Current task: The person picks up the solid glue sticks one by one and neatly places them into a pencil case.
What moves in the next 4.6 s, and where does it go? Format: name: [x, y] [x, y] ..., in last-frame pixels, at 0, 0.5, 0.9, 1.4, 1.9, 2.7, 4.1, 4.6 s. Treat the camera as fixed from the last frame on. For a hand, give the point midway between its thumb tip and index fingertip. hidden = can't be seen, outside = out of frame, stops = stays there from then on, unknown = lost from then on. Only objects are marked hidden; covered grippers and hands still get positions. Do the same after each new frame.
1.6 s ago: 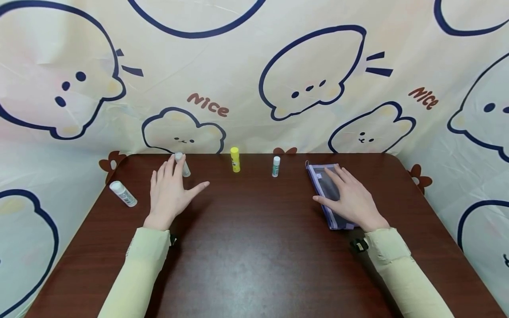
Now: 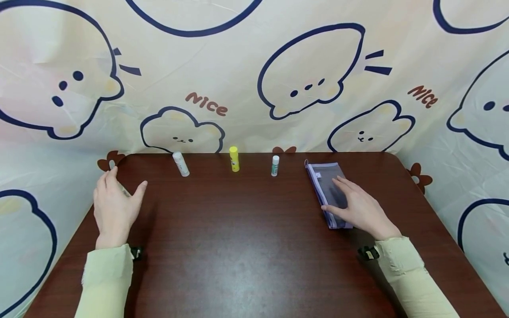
white glue stick: [125, 191] [125, 191] [126, 191] [129, 189] [133, 183] [140, 176] [165, 169] [186, 171]
purple mesh pencil case: [331, 194] [331, 194] [332, 193] [331, 190] [331, 189] [327, 185] [321, 177] [317, 176]
left hand: [123, 174] [111, 180] [116, 190] [122, 191] [128, 183] [136, 175] [163, 170] [184, 173]
right hand: [323, 194] [323, 207] [326, 213] [325, 216] [324, 214] [323, 206] [317, 188] [316, 187]

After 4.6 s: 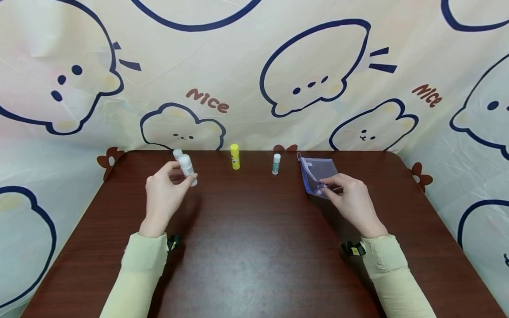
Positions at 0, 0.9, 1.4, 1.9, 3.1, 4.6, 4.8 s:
white glue stick: [188, 170] [222, 172] [240, 176] [251, 182] [265, 184] [279, 183] [281, 183]
purple mesh pencil case: [320, 176] [318, 177] [318, 177] [318, 178] [312, 177] [308, 179] [307, 179]
left hand: [184, 170] [219, 172] [237, 175] [248, 179] [262, 183] [273, 181] [275, 180]
right hand: [317, 186] [315, 187] [315, 188] [314, 189] [309, 190] [300, 196] [300, 196]

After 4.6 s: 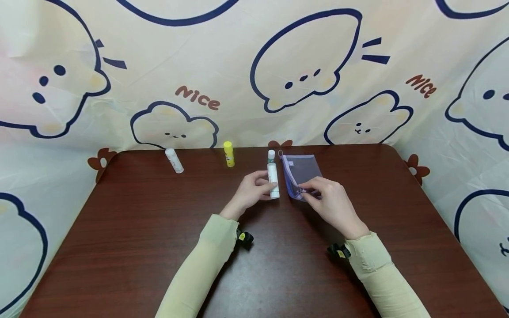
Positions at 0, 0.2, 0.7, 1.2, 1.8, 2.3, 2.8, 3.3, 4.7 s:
white glue stick: [273, 180] [275, 180] [277, 180] [280, 179] [282, 178] [283, 176] [286, 177] [304, 173] [304, 173]
left hand: [268, 178] [269, 177] [271, 177] [274, 177] [277, 176] [279, 173] [282, 174] [280, 173] [239, 158]

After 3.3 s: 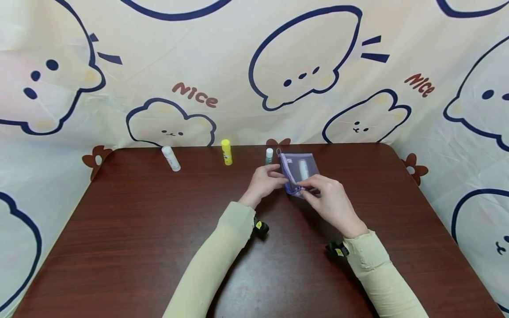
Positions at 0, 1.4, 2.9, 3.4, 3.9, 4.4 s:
left hand: [278, 172] [237, 157] [203, 147] [189, 144] [172, 142] [158, 143]

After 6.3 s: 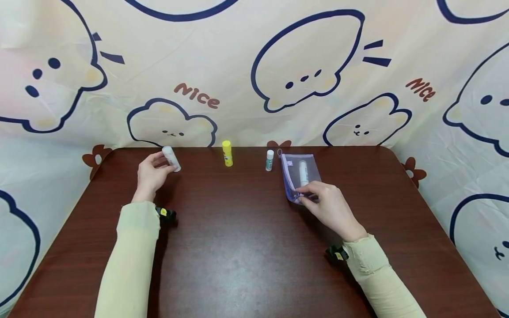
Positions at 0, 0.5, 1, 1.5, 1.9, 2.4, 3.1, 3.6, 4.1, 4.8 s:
white glue stick: [171, 159] [172, 160] [171, 159] [171, 159] [169, 160] [171, 158] [172, 157] [173, 157] [176, 155] [182, 152]
left hand: [165, 158] [165, 160] [166, 161] [166, 160] [165, 160] [167, 158] [169, 156] [172, 158] [176, 156] [185, 154]

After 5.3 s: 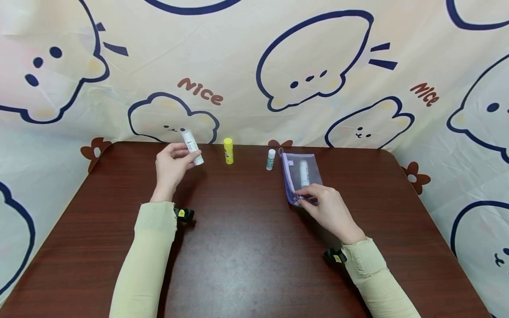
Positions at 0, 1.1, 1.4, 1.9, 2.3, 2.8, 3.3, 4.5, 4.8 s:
white glue stick: [192, 148] [209, 150] [213, 150] [223, 153] [229, 155] [239, 158] [243, 160] [256, 166] [258, 168]
left hand: [189, 149] [205, 153] [209, 152] [217, 155] [225, 158] [233, 162] [238, 162] [250, 168] [253, 170]

